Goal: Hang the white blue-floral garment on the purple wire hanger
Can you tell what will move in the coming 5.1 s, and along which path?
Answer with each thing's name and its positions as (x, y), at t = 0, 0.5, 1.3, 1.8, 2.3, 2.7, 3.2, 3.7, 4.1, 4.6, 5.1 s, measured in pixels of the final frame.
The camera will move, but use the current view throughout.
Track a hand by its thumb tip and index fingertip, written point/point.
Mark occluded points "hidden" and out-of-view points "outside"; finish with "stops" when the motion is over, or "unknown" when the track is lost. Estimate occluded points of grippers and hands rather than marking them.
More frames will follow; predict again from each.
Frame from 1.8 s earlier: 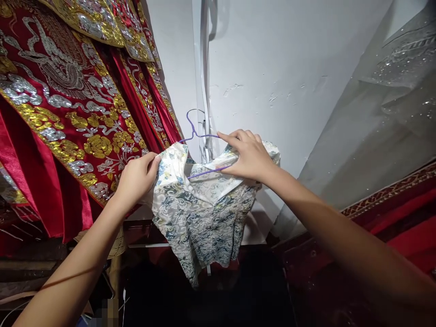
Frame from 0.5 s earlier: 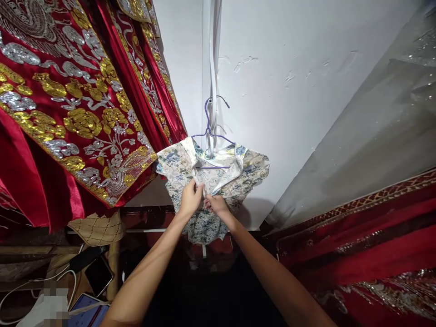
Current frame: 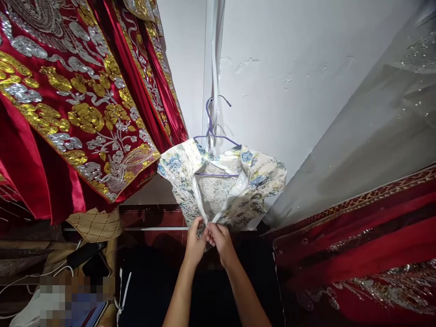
white blue-floral garment: (215, 195) (216, 198) (214, 197) (213, 193) (224, 195) (209, 194) (205, 198) (222, 230) (215, 235) (196, 214) (204, 210)
purple wire hanger: (213, 148) (213, 148) (213, 148) (213, 148) (213, 148) (213, 148) (213, 148) (213, 148) (213, 148) (213, 148) (225, 151)
left hand: (208, 227)/(207, 220) (216, 230)/(218, 232) (215, 231)/(218, 229) (222, 232)/(221, 239) (219, 194)/(217, 182) (195, 149)/(197, 151) (157, 202)/(161, 199) (212, 215)/(216, 217) (203, 214)/(198, 231) (161, 199)/(161, 200) (178, 163)/(184, 154)
right hand: (208, 221)/(207, 235) (213, 222)/(215, 236) (214, 224)/(217, 227) (224, 185)/(219, 196) (224, 156)/(218, 170) (216, 172)/(215, 184) (215, 208)/(209, 217) (234, 214)/(208, 216) (224, 203)/(223, 198) (231, 177)/(228, 177) (241, 193)/(230, 181)

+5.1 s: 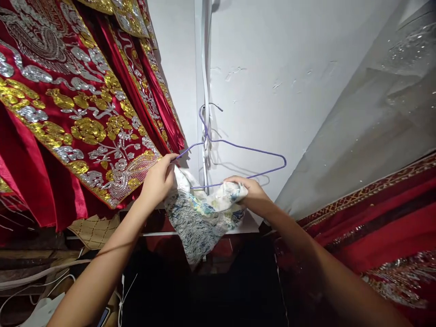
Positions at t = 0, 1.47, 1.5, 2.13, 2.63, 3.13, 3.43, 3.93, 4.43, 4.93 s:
white blue-floral garment: (201, 213) (210, 204) (210, 205) (204, 257) (169, 260) (208, 205) (203, 206) (206, 206) (203, 202) (200, 202)
purple wire hanger: (215, 157) (203, 148) (203, 147) (182, 203) (187, 194) (222, 144) (210, 163) (217, 152) (210, 145) (211, 152)
left hand: (174, 169)/(180, 160) (170, 152)/(168, 154) (171, 152)/(169, 154) (204, 174)/(202, 174) (212, 185)/(214, 165) (167, 190)/(176, 192) (177, 212)/(175, 208) (178, 205)/(176, 203) (179, 208)/(176, 200) (194, 230)/(187, 217)
right hand: (236, 196)/(225, 184) (283, 159)/(256, 161) (288, 156)/(260, 158) (209, 207)/(209, 171) (210, 208)/(214, 169) (234, 172)/(252, 140) (230, 185)/(225, 170) (224, 176)/(239, 147) (222, 178)/(237, 136) (219, 214)/(211, 229)

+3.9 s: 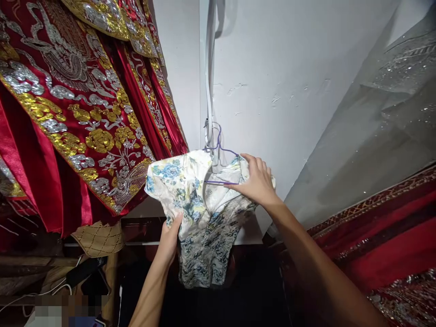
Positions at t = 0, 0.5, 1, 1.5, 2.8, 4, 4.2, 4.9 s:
white blue-floral garment: (208, 213) (206, 209) (202, 210) (202, 209) (211, 205) (215, 201) (208, 197) (214, 232)
purple wire hanger: (219, 161) (213, 154) (215, 161) stops
left hand: (180, 212)/(178, 210) (182, 215)/(179, 206) (196, 238)/(189, 225) (197, 239)/(188, 224) (210, 245)/(211, 243) (216, 174)/(216, 175) (159, 167)/(160, 168) (193, 216)/(195, 218)
right hand: (226, 184)/(241, 155) (225, 186)/(239, 145) (222, 222)/(213, 238) (214, 243)/(214, 251) (212, 250)/(210, 260) (221, 184)/(219, 191) (221, 202)/(220, 210) (223, 228)/(218, 239)

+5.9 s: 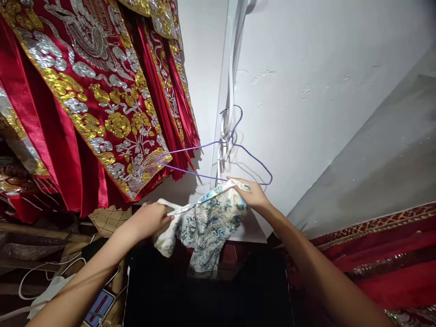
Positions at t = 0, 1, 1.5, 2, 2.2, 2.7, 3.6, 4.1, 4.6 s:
white blue-floral garment: (206, 223) (232, 205) (231, 208) (220, 202) (232, 200) (244, 240) (213, 199) (213, 204) (205, 207)
purple wire hanger: (222, 158) (236, 153) (231, 150) (227, 149) (236, 141) (229, 166) (228, 131) (227, 147) (227, 147)
left hand: (173, 214)/(167, 220) (189, 156)/(199, 152) (204, 154)/(204, 151) (198, 149)/(207, 145) (215, 141)/(221, 131) (227, 143)/(212, 159) (118, 136)/(151, 136) (196, 206)/(192, 197) (198, 218)/(192, 205)
right hand: (233, 185)/(227, 179) (281, 181)/(282, 177) unknown

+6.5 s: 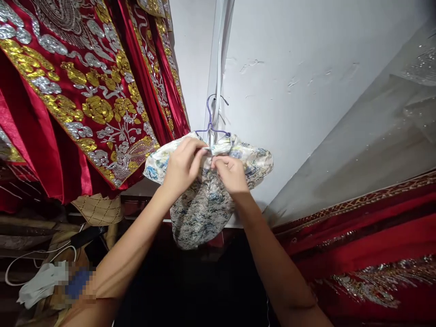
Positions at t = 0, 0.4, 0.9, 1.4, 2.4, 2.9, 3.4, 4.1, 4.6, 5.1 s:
white blue-floral garment: (204, 188) (203, 183) (215, 211) (211, 230) (193, 201) (214, 190) (210, 194) (216, 178) (167, 238) (209, 189)
purple wire hanger: (211, 136) (211, 136) (211, 136) (211, 136) (215, 144) (209, 137) (207, 139) (196, 122) (185, 182) (239, 133)
left hand: (203, 148)/(207, 147) (145, 183)/(149, 177) (197, 207)/(200, 208) (201, 223)/(196, 232) (175, 150)/(179, 145) (172, 139)/(169, 140) (177, 140)/(174, 141) (194, 125)/(187, 128) (200, 138)/(190, 166) (156, 150)/(177, 161)
right hand: (213, 165)/(213, 172) (214, 202)/(211, 212) (226, 215)/(210, 217) (222, 195)/(218, 194) (231, 184)/(224, 167) (265, 148)/(264, 156) unknown

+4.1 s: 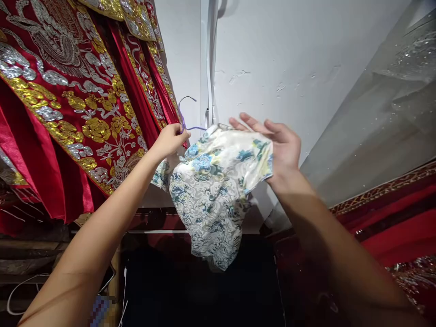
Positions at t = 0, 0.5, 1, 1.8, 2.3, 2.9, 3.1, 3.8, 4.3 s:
white blue-floral garment: (215, 186) (169, 252) (209, 197) (200, 201) (201, 202) (211, 194) (209, 193) (206, 188) (210, 191)
purple wire hanger: (191, 133) (184, 194) (234, 140) (210, 154) stops
left hand: (190, 135)/(183, 139) (195, 149)/(187, 176) (155, 163)/(175, 171) (191, 238)/(190, 223) (175, 229)/(162, 222) (211, 234)/(212, 239) (210, 231)/(212, 234) (158, 156)/(161, 156) (154, 170)/(154, 169)
right hand: (257, 120)/(234, 125) (203, 202)/(202, 160) (243, 168)/(259, 134) (212, 221)/(208, 238) (212, 233)/(217, 249) (222, 170)/(221, 181) (223, 146)/(220, 158) (214, 188)/(214, 196) (231, 212)/(228, 222)

